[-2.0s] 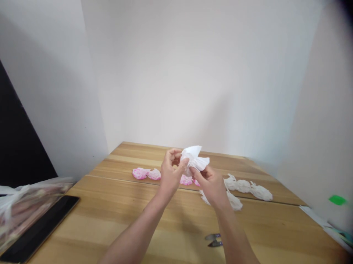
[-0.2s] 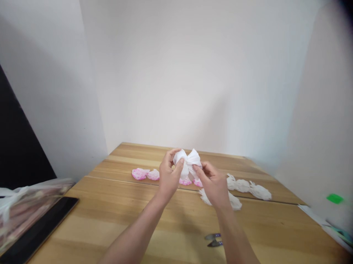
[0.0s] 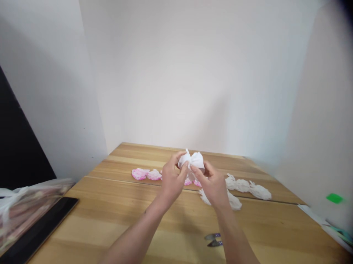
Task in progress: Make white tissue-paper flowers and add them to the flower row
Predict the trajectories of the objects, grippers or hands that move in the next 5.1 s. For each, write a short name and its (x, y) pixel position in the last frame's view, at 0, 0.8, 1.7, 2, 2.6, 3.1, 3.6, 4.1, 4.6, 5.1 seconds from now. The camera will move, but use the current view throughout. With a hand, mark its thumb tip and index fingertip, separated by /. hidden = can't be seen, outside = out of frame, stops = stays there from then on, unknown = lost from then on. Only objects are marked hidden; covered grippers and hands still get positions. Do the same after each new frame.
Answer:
left hand: (186, 163)/(185, 153) (188, 168)/(194, 170) stops
right hand: (193, 166)/(193, 167) (204, 162)/(197, 161) (197, 168)/(193, 167) stops

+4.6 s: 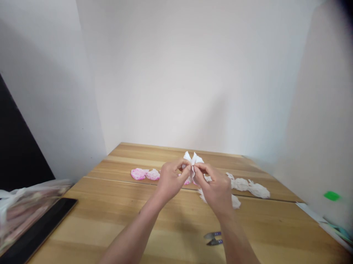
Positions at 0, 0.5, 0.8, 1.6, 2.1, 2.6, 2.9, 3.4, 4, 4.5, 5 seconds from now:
right hand: (196, 168)/(193, 168) (196, 168)/(192, 168) (196, 169)/(192, 168) (196, 169)/(192, 167) (196, 168)/(193, 168) (196, 169)/(192, 168) (197, 168)/(194, 167) (196, 169)/(193, 167) (199, 167)/(195, 167) (202, 166)/(198, 164) (201, 165)/(199, 157)

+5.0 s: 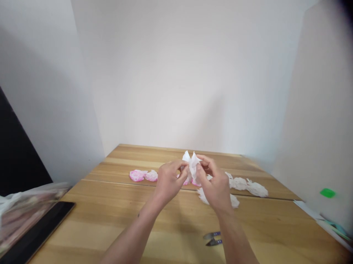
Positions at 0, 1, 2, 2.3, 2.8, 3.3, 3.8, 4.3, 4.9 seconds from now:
left hand: (186, 167)/(190, 169) (189, 165)/(187, 171) (188, 165)/(184, 175) (182, 161)/(180, 173) (189, 165)/(187, 167) (186, 163)/(184, 166) (186, 162)/(184, 165) (185, 162)/(182, 166) (183, 161)/(180, 166)
right hand: (199, 165)/(197, 157) (195, 166)/(191, 163) (197, 164)/(195, 169) (202, 161)/(199, 166) (193, 165)/(196, 174) (197, 164)/(197, 169) (192, 166)/(195, 174) (197, 164)/(195, 168) (191, 167)/(194, 176)

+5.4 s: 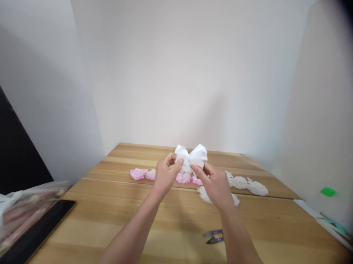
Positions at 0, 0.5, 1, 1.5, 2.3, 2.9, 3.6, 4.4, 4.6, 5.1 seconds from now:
left hand: (182, 159)/(179, 164) (184, 161)/(181, 169) (184, 160)/(182, 168) (184, 161)/(181, 169) (186, 163)/(177, 175) (186, 162)/(180, 174) (178, 157)/(181, 173) (187, 163)/(189, 167) (186, 161)/(186, 161) (181, 158)/(181, 156)
right hand: (194, 165)/(198, 176) (193, 165)/(197, 176) (194, 165)/(196, 176) (194, 166)/(197, 177) (194, 166)/(196, 174) (193, 166)/(195, 173) (203, 168)/(201, 162) (197, 164)/(193, 166) (201, 162)/(197, 162) (207, 162)/(203, 157)

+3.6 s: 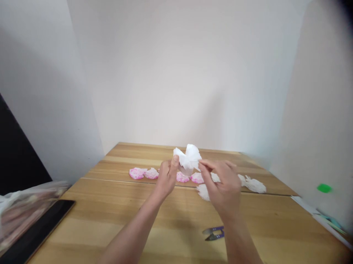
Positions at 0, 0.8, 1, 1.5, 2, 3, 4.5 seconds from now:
left hand: (178, 156)/(181, 172) (186, 162)/(189, 166) (185, 160)/(186, 160) (180, 157)/(180, 155) (181, 161)/(183, 160) (177, 159)/(180, 161) (199, 176)/(205, 176)
right hand: (202, 166)/(200, 161) (196, 163)/(192, 165) (201, 161)/(196, 161) (207, 160)/(203, 156) (199, 162)/(197, 162) (200, 161)/(198, 162) (197, 162)/(198, 171)

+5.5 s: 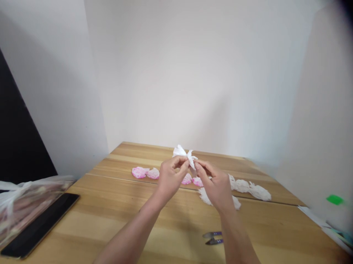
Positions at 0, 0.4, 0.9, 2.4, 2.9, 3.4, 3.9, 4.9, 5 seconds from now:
left hand: (188, 162)/(191, 164) (189, 162)/(192, 165) (189, 164)/(190, 168) (185, 157)/(183, 160) (190, 163)/(186, 153) (190, 160)/(185, 151) (179, 157)/(178, 149) (190, 166)/(194, 166) (190, 166)/(194, 165)
right hand: (197, 165)/(192, 163) (196, 166)/(190, 162) (199, 165)/(193, 167) (199, 164)/(195, 163) (203, 161)/(201, 169) (195, 164)/(194, 154) (197, 161)/(196, 154) (198, 166)/(195, 163) (198, 166)/(194, 164)

